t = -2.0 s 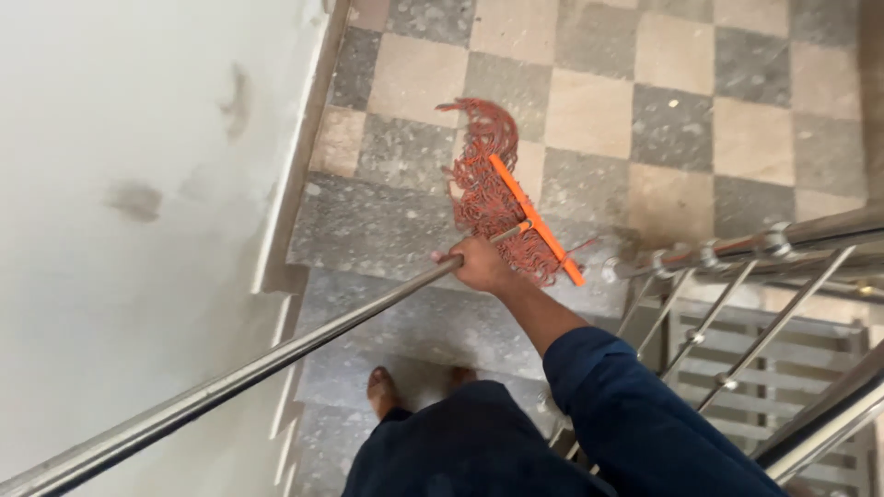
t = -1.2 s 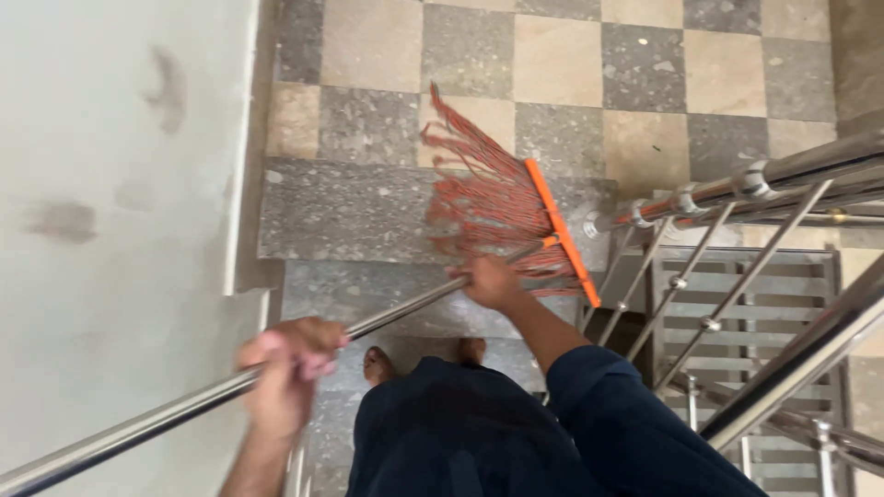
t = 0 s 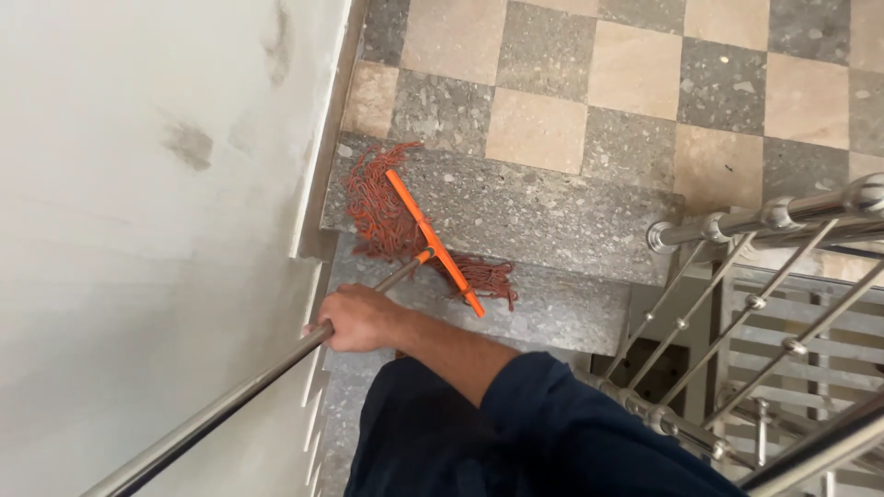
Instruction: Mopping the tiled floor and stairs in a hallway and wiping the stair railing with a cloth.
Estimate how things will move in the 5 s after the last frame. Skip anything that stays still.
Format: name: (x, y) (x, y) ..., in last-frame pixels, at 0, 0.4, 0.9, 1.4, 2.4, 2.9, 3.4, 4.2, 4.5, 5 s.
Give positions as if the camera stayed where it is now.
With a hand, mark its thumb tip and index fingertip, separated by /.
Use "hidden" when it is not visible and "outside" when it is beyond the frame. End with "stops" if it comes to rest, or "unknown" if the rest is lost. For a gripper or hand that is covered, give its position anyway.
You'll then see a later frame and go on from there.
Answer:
orange string mop with steel handle: (425, 254) (531, 295) (603, 375) (664, 437) (638, 370) (551, 345) (490, 313) (510, 414) (521, 427) (514, 406)
right hand: (308, 334)/(335, 336) (417, 351)/(441, 356) (504, 404)/(527, 415) (552, 395)/(560, 407) (549, 332)/(562, 331) (527, 326)/(548, 323) (459, 319)/(460, 311) (492, 300)/(501, 312) (490, 304)/(501, 308) (555, 294)/(557, 280)

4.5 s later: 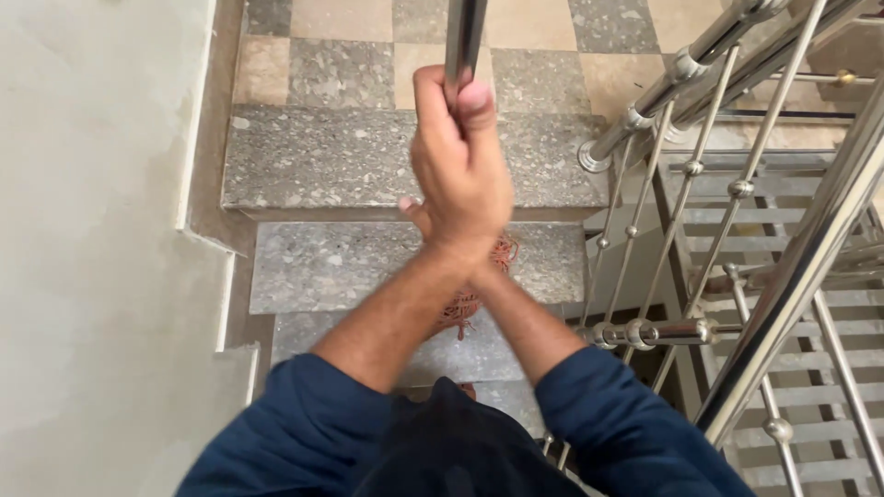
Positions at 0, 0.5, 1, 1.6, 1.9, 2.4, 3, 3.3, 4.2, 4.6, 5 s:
orange string mop with steel handle: (460, 306) (445, 281) (457, 274) (454, 271) (448, 284) (455, 283) (504, 228) (524, 227) (278, 254) (336, 244) (426, 230)
left hand: (477, 95)/(481, 100) (575, 124)/(565, 98) (609, 123)/(562, 135) (585, 158)/(528, 171) (574, 154)/(545, 155) (574, 182)/(517, 191) (775, 159)/(733, 181) (793, 244)/(725, 241) (272, 100)/(247, 142) (390, 144)/(352, 159) (683, 176)/(641, 187)
right hand: (410, 204)/(426, 213) (483, 184)/(482, 170) (474, 176)/(474, 163) (454, 199)/(453, 196) (448, 205)/(454, 200) (470, 222)/(466, 198) (508, 228)/(510, 225) (557, 224)/(558, 231) (336, 216)/(349, 224) (389, 219)/(403, 226) (534, 222)/(543, 212)

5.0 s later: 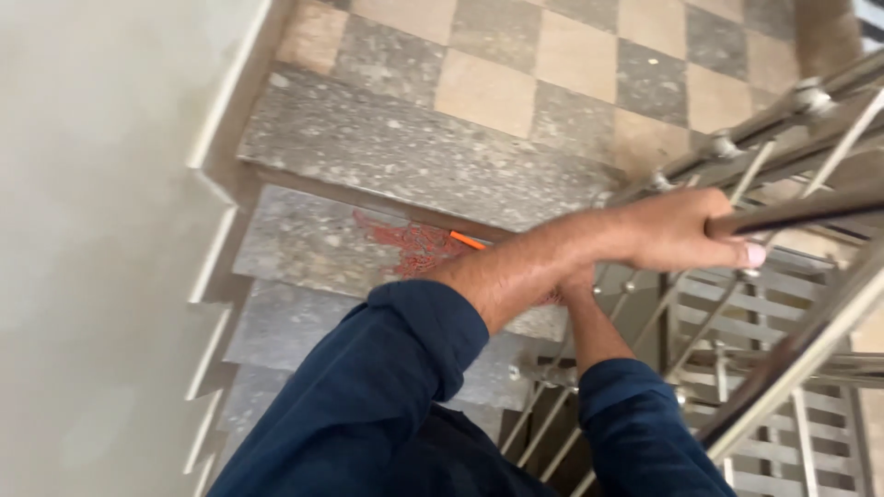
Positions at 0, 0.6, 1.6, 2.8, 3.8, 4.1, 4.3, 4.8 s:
orange string mop with steel handle: (456, 243) (566, 293) (331, 249) (560, 343) (376, 288) (844, 171) (560, 331) (507, 361)
left hand: (760, 263)/(711, 262) (761, 245)/(719, 259) (420, 94)/(375, 131) (648, 205)/(615, 244) (638, 153)/(583, 188) (832, 243)/(746, 263) outside/(812, 297) (672, 196)/(620, 234)
right hand: (553, 260)/(564, 253) (566, 250)/(578, 252) (329, 200)/(345, 212) (539, 297)/(548, 284) (367, 222)/(385, 195) (504, 248)/(524, 230) (573, 260)/(591, 255) (471, 300)/(475, 309)

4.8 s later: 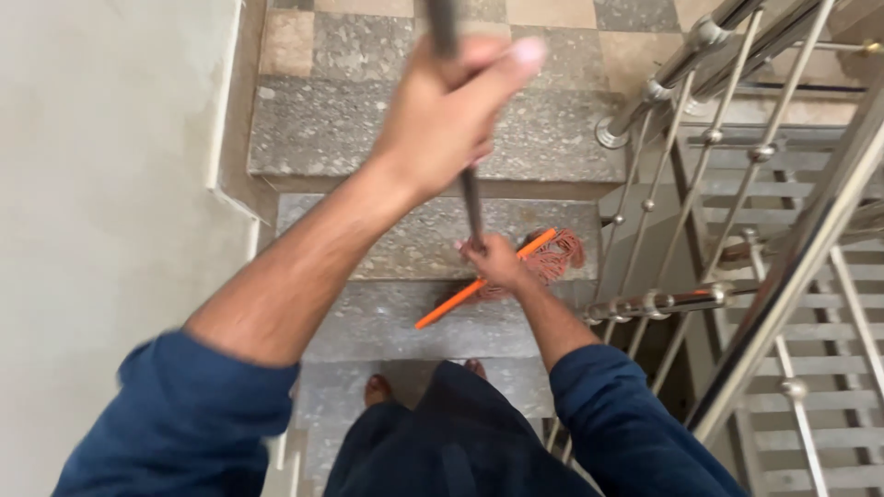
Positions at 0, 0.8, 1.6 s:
orange string mop with steel handle: (483, 283) (394, 295) (411, 312)
left hand: (530, 56)/(502, 108) (326, 321)/(327, 325) (380, 346)/(393, 350)
right hand: (457, 247)/(464, 256) (347, 335)/(338, 322) (492, 289)/(495, 282)

